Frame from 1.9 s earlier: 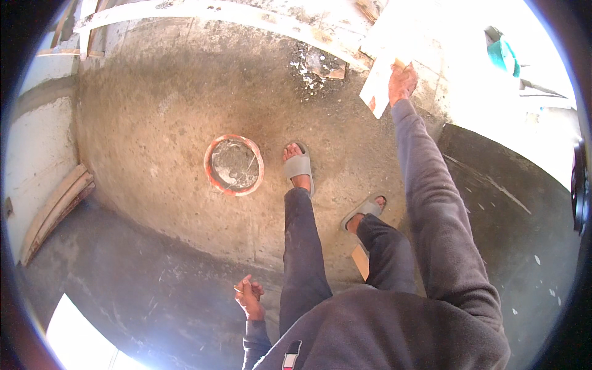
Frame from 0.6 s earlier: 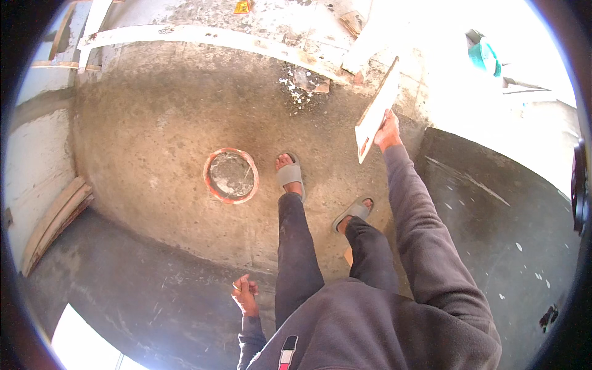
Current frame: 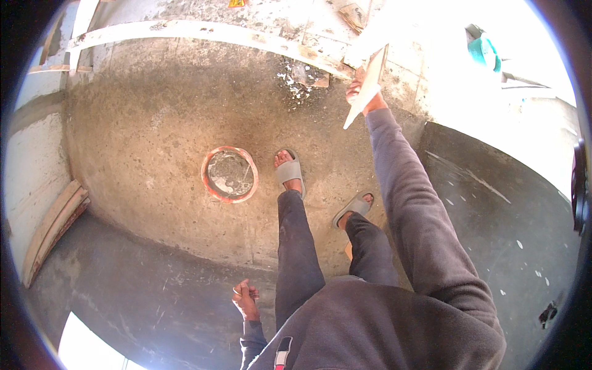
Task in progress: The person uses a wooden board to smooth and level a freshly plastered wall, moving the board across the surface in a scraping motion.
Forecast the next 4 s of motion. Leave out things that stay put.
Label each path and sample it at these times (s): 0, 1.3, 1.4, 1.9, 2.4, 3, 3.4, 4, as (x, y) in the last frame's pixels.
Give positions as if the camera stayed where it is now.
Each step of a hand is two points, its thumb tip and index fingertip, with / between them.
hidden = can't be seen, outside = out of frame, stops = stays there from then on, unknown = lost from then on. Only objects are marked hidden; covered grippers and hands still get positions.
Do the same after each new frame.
flat wooden board: (367, 88) (379, 100) (377, 96) (381, 124) (412, 217) (403, 249) (414, 217) (440, 194)
small wooden-handled tool: hidden (225, 283) (225, 284) (212, 271) (208, 263) hidden hidden hidden
left hand: (243, 284)/(248, 281) (231, 272)/(236, 269) (230, 272)/(235, 270) (219, 262)/(226, 260) (213, 258)/(223, 261) (192, 234)/(205, 241) (218, 255)/(224, 262) (264, 275)/(266, 268)
right hand: (365, 78)/(355, 81) (398, 100)/(399, 95) (395, 94)/(396, 90) (398, 137)/(402, 127) (424, 215)/(426, 213) (414, 251)/(410, 253) (427, 221)/(423, 223) (449, 203)/(450, 196)

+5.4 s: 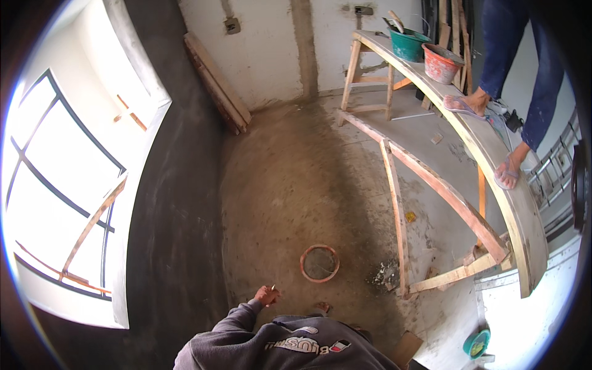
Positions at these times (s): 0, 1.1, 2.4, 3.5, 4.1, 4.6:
flat wooden board: (407, 349) (399, 352) outside outside outside (404, 364)
small wooden-handled tool: (272, 289) (269, 289) (285, 266) (285, 270) (289, 267) (356, 290)
left hand: (279, 291)/(279, 297) (273, 292)/(275, 296) (287, 273)/(287, 274) (287, 278)/(286, 282) (294, 273)/(290, 277) (363, 297)/(357, 298)
right hand: (401, 342)/(402, 341) (399, 354)/(400, 353) outside outside outside outside

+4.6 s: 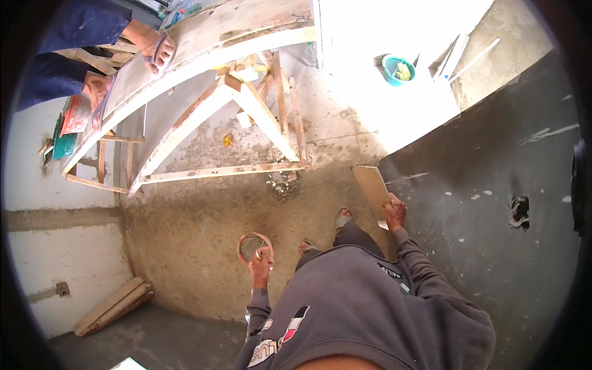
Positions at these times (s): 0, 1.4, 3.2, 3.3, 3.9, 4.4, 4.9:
flat wooden board: (374, 194) (405, 120) (431, 154) (432, 155) (443, 94) (419, 53) (388, 36)
small wooden-handled tool: (258, 256) (288, 12) outside outside (356, 3) hidden hidden
left hand: (267, 250)/(269, 253) (301, 5)/(293, 7) outside outside (353, 3)/(353, 2) (357, 55)/(354, 58) (343, 70)/(342, 75)
right hand: (387, 202)/(387, 196) (419, 122)/(415, 122) (436, 160)/(436, 161) (435, 159)/(434, 161) (449, 95)/(449, 96) (427, 54)/(423, 51) (397, 35)/(394, 34)

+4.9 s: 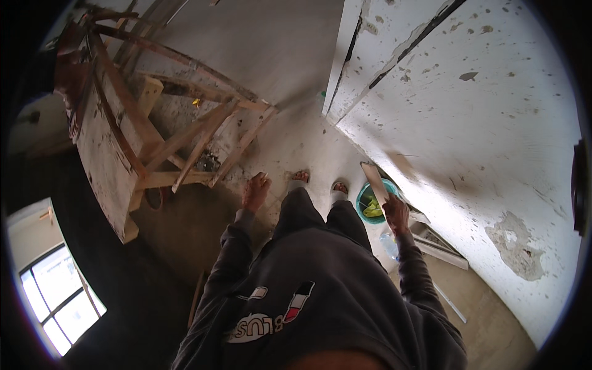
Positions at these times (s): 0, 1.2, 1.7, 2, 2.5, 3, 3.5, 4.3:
flat wooden board: (379, 191) (357, 161) (347, 149) (339, 139) (302, 148) (288, 169) (341, 167) (333, 189)
small wooden-handled tool: hidden (303, 212) (298, 219) (293, 220) (290, 219) (293, 217) (310, 218) (300, 228)
left hand: (268, 180)/(265, 181) (310, 209)/(307, 206) (303, 212)/(302, 209) (298, 213)/(297, 208) (295, 211)/(293, 208) (297, 210)/(295, 208) (311, 214)/(310, 212) (317, 229)/(315, 222)
right hand: (387, 205)/(388, 199) (363, 162)/(364, 157) (350, 151)/(352, 147) (342, 147)/(343, 143) (310, 154)/(309, 149) (298, 166)/(296, 166) (340, 157)/(342, 153) (337, 175)/(334, 179)

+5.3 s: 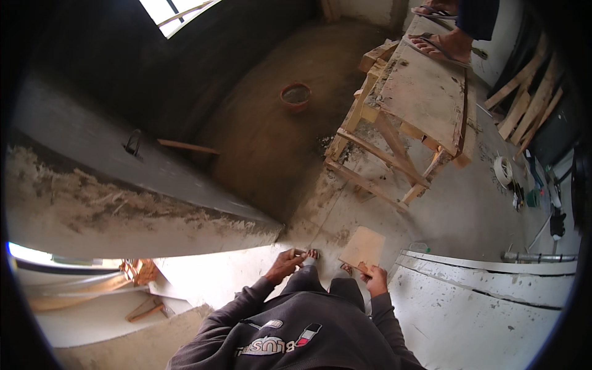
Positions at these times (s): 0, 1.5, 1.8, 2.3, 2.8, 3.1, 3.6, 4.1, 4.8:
flat wooden board: (364, 250) (368, 245) (372, 243) (375, 233) (333, 212) (319, 199) (304, 197) (309, 201) (309, 208)
small wooden-handled tool: (298, 257) (97, 279) (98, 257) (102, 262) (106, 261) (105, 260) (102, 264) (86, 285) (84, 295)
left hand: (305, 255)/(305, 256) (86, 255)/(74, 249) (94, 238)/(76, 227) (98, 236)/(73, 232) (101, 234)/(79, 229) (98, 235)/(79, 227) (96, 235)/(79, 230) (87, 256)/(76, 261) (91, 263)/(76, 274)
right hand: (373, 265)/(367, 266) (388, 242)/(384, 236) (393, 240)/(389, 233) (385, 221)/(392, 222) (344, 204)/(345, 194) (335, 194)/(331, 181) (317, 182)/(312, 176) (315, 189)/(312, 183) (315, 201)/(312, 199)

